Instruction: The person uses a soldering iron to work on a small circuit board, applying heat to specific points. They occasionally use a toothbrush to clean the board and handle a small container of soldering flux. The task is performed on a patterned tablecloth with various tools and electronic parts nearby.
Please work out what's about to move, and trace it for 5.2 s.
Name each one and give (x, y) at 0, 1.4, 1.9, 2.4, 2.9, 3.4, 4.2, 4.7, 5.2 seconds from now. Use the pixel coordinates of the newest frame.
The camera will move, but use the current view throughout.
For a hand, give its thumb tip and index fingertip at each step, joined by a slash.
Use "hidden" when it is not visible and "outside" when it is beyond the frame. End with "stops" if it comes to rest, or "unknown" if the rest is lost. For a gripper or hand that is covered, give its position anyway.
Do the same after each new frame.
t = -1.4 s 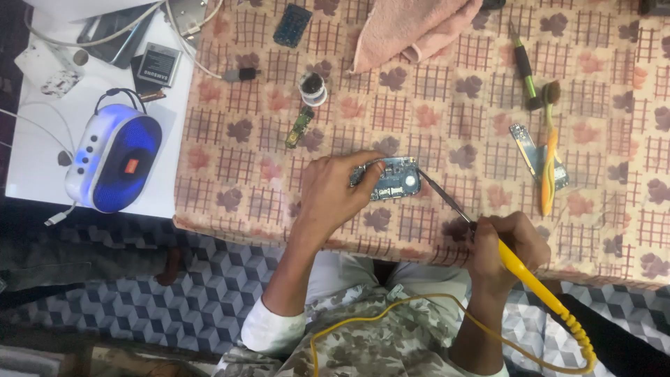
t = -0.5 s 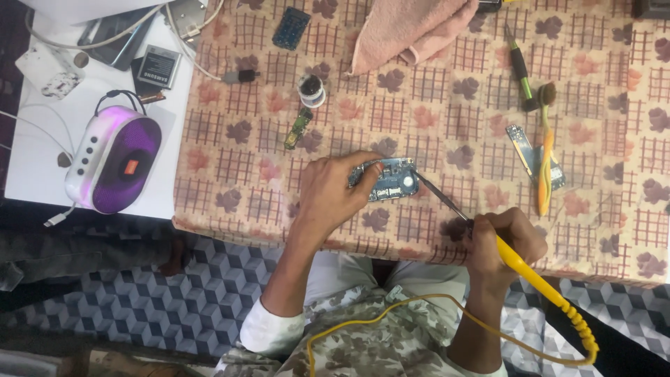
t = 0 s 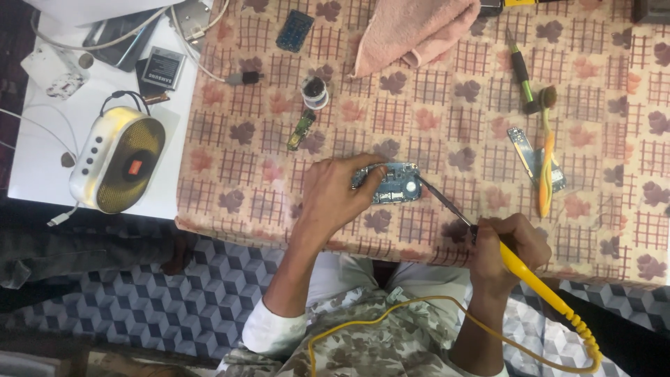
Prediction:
yellow soldering iron: (508, 257) (502, 254) (502, 251) (506, 253) (499, 256) (501, 247) (517, 245) stops

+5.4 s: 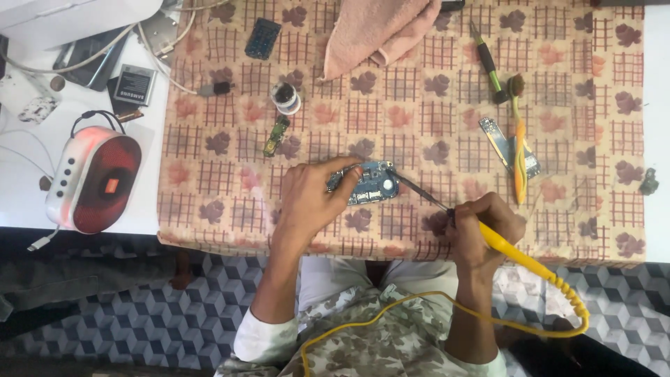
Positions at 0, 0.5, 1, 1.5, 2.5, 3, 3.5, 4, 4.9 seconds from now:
yellow soldering iron: (489, 236) (491, 233) (492, 237) (495, 236) (514, 238) (474, 236) (478, 246) stops
right hand: (466, 206)/(465, 215) (466, 202)/(464, 215) (471, 208)/(468, 228) (470, 204)/(469, 225) (493, 209)/(491, 210) (450, 207)/(446, 212) (457, 212)/(446, 216) (451, 215)/(444, 215) (455, 215)/(446, 222)

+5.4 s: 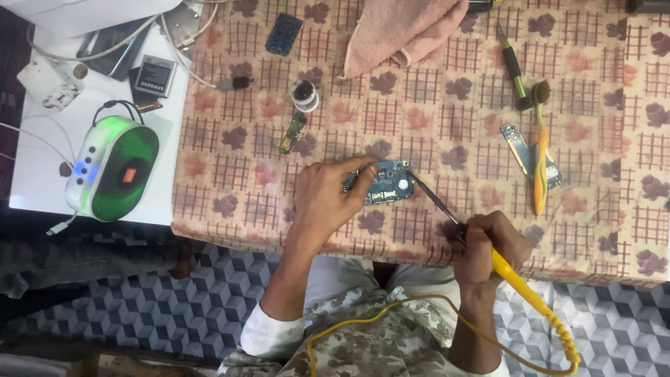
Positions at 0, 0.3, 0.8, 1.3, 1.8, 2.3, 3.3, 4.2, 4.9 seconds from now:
blue phone circuit board: (380, 181) (383, 184) (363, 150) (367, 155) (380, 172) (386, 172) (375, 165) stops
yellow soldering iron: (497, 262) (496, 261) (521, 250) (524, 254) (513, 243) (511, 240) (487, 156) stops
orange and yellow toothbrush: (541, 148) (541, 148) (541, 148) (541, 148) (541, 148) (541, 148) (539, 135) (429, 199) (436, 211)
left hand: (374, 167)/(376, 161) (377, 171)/(378, 162) (357, 156)/(347, 151) (359, 147)/(360, 141) (376, 164)/(368, 147) (382, 172)/(371, 160) (369, 155)/(364, 147) stops
right hand: (481, 227)/(468, 229) (480, 222)/(468, 229) (512, 217)/(501, 230) (512, 217)/(501, 228) (493, 208)/(485, 220) (491, 211)/(483, 217) (528, 153)/(550, 143) (436, 220)/(426, 187) (438, 219)/(430, 187)

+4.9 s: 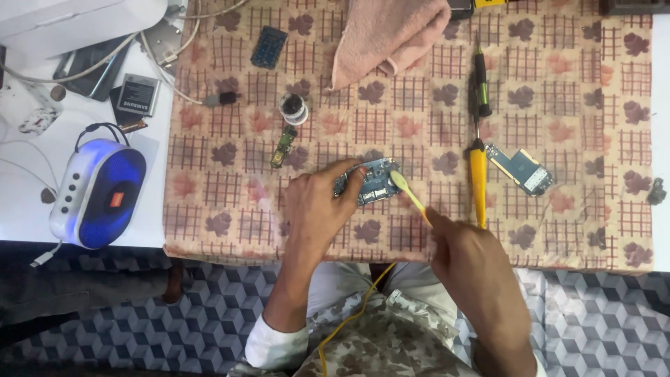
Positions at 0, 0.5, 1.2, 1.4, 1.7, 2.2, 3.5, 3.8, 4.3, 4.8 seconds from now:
blue phone circuit board: (368, 181) (370, 182) (372, 181) (370, 179) (369, 181) (359, 174) (317, 155) (318, 152) (311, 152) (309, 153)
orange and yellow toothbrush: (432, 223) (426, 213) (416, 197) (424, 189) (417, 202) (450, 178) (478, 229) (474, 217) (446, 192) (534, 118)
left hand: (361, 169)/(357, 159) (362, 169)/(358, 160) (359, 170)/(356, 163) (361, 167)/(357, 161) (360, 170)/(356, 163) (346, 169)/(343, 159) (289, 160)/(293, 148) (289, 160)/(294, 146) (286, 158)/(290, 146) (281, 161)/(285, 148)
right hand: (434, 230)/(424, 199) (432, 232)/(416, 195) (432, 219)/(417, 185) (443, 211)/(427, 187) (432, 219)/(417, 194) (455, 211)/(448, 190) (482, 231)/(470, 220) (483, 228)/(473, 217) (434, 227)/(428, 223) (523, 135)/(532, 110)

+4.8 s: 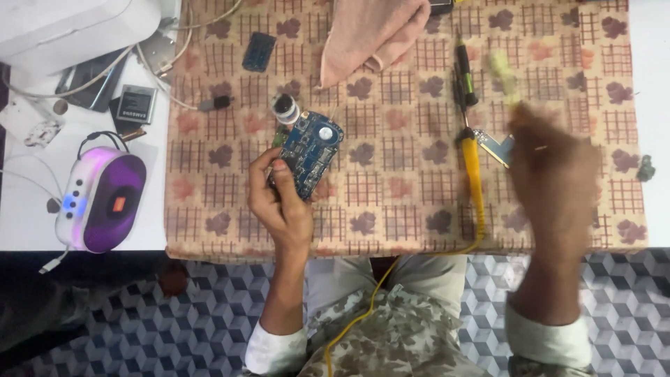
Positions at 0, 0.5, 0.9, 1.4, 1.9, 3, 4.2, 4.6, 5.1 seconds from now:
blue phone circuit board: (308, 155) (307, 156) (311, 157) (309, 154) (334, 164) (361, 185) (371, 183) (367, 172) (367, 190)
yellow soldering iron: (471, 157) (471, 157) (471, 157) (471, 157) (471, 157) (490, 206) (504, 224) (492, 196) (497, 218)
orange and yellow toothbrush: (522, 115) (569, 112) stops
left hand: (281, 163)/(284, 152) (282, 166)/(286, 152) (285, 168)/(287, 153) (283, 165)/(288, 152) (312, 164)/(313, 152) (350, 170)/(350, 164) (363, 169)/(348, 173) (371, 182)/(349, 164) (360, 167)/(356, 167)
right hand: (513, 132)/(521, 107) (386, 349)/(387, 300) (396, 298)/(405, 264) (429, 272)/(434, 256) (484, 187)/(498, 164) (547, 208)/(493, 188) (480, 210)/(484, 211) (485, 197)/(475, 178) (495, 198)/(479, 209)

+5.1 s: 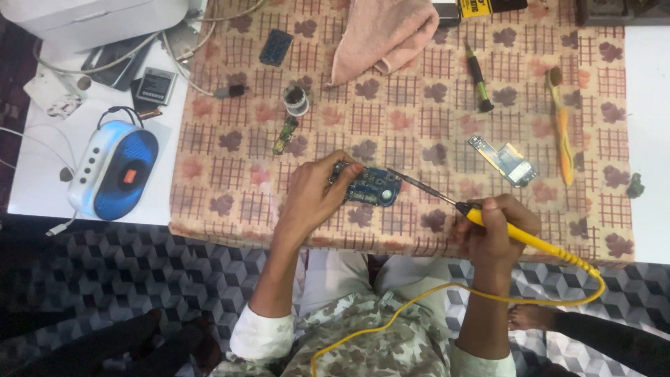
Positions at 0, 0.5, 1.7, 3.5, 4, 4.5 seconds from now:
yellow soldering iron: (492, 222) (482, 225) (472, 225) (479, 233) stops
right hand: (491, 202)/(475, 212) (479, 205)/(467, 220) (455, 211)/(452, 216) (454, 226)/(455, 225) (454, 217)/(451, 223) (456, 215)/(455, 219)

